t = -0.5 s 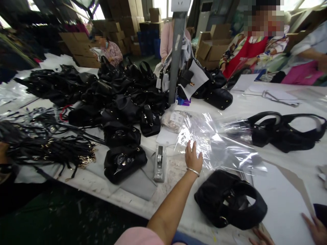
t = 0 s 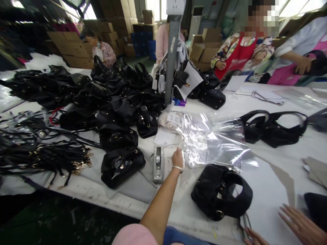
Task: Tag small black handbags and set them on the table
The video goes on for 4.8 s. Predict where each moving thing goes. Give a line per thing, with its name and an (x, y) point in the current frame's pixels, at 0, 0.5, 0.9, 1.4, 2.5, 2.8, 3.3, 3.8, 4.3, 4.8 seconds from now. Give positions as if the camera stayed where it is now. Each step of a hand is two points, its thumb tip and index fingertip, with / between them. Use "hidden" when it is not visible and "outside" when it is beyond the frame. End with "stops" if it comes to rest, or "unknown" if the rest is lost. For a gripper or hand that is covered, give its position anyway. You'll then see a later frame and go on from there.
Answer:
small black handbag: (220, 192) (220, 192) (220, 192) (220, 192) (222, 198) (226, 199) (231, 202) (224, 193) (224, 188) (226, 186)
white paper strip: hidden (178, 148) (231, 195) outside hidden hidden (256, 199) (248, 192) (241, 186) (245, 183)
left hand: (182, 150)/(184, 152) (175, 155)/(173, 154) (227, 210)/(219, 210) (264, 244)/(252, 242) (237, 198)/(229, 189) (249, 201)/(238, 191) (270, 207)/(256, 198) (242, 215)/(242, 202) (245, 208)/(240, 191) (244, 212)/(245, 207)

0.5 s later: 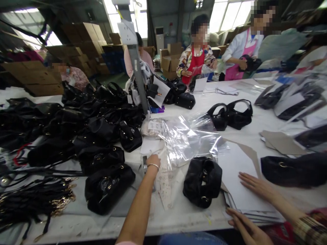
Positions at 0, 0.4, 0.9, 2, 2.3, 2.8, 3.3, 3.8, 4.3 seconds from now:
small black handbag: (202, 181) (202, 181) (202, 181) (205, 186) (208, 185) (210, 186) (205, 181) (204, 176) (205, 174)
white paper strip: (161, 152) (201, 179) (239, 223) hidden hidden (222, 176) (217, 172) (211, 169) (214, 166)
left hand: (159, 160)/(158, 160) (197, 191)/(195, 195) (225, 208)/(222, 211) (212, 181)/(207, 175) (219, 180)/(212, 175) (229, 178)/(223, 175) (216, 193)/(216, 183) (216, 186)/(213, 174) (218, 190)/(219, 186)
right hand: (233, 219)/(228, 210) (229, 201)/(217, 192) (244, 202)/(231, 200) (215, 164)/(211, 168) (217, 177)/(211, 176) (225, 185)/(216, 177) (219, 187)/(212, 180) (221, 168)/(212, 171) (221, 169)/(214, 169)

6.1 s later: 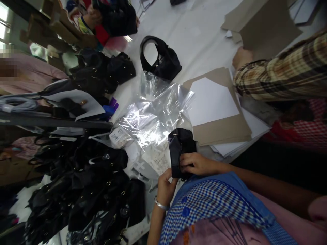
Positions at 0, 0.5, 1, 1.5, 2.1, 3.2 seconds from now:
small black handbag: (182, 152) (182, 152) (179, 152) (183, 152) (184, 153) (201, 45)
left hand: (180, 174)/(182, 170) (173, 159)/(177, 153) (181, 167)/(183, 160) (181, 170)/(180, 157) (181, 178)/(180, 166) unknown
right hand: (182, 171)/(177, 172) (187, 170)/(181, 171) (191, 169)/(182, 169) (189, 159)/(182, 157) (180, 173)/(177, 169) outside

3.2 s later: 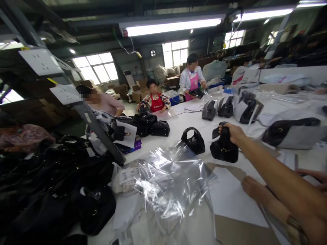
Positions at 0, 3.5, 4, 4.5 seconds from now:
small black handbag: (224, 146) (197, 125) stops
small black handbag: (160, 129) (160, 133) (162, 158) outside
right hand: (223, 126)/(221, 125) (161, 130)/(165, 130) (175, 153)/(174, 150) outside/(190, 242)

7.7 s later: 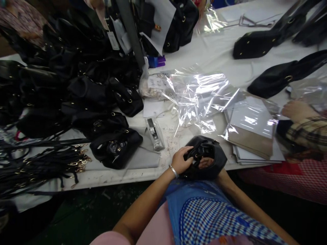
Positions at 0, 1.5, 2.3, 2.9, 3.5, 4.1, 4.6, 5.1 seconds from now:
small black handbag: (204, 159) (200, 158) (207, 153) stops
white hang tag with string: hidden hidden hidden (172, 155) (187, 179) (217, 192) (217, 190) (209, 182)
left hand: (192, 158)/(195, 148) (173, 146)/(174, 146) (175, 156)/(170, 145) (171, 154)/(170, 151) (191, 180)/(191, 173) (192, 161)/(194, 157) stops

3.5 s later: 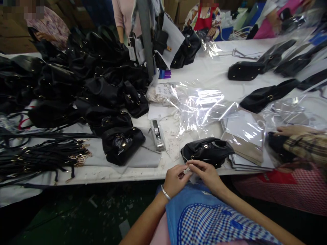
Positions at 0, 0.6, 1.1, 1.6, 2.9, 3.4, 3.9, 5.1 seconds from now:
white hang tag with string: (188, 173) (215, 185) (215, 183) (208, 176) (192, 169) (193, 167) (198, 171) (199, 163)
left hand: (192, 173)/(192, 168) (192, 160)/(194, 156) stops
right hand: (190, 165)/(187, 162) (210, 171)/(209, 174) (211, 170)/(210, 171) (205, 164)/(204, 166) (197, 169)/(200, 178) (194, 183)/(188, 174) (199, 167)/(201, 162) (207, 166)/(202, 162)

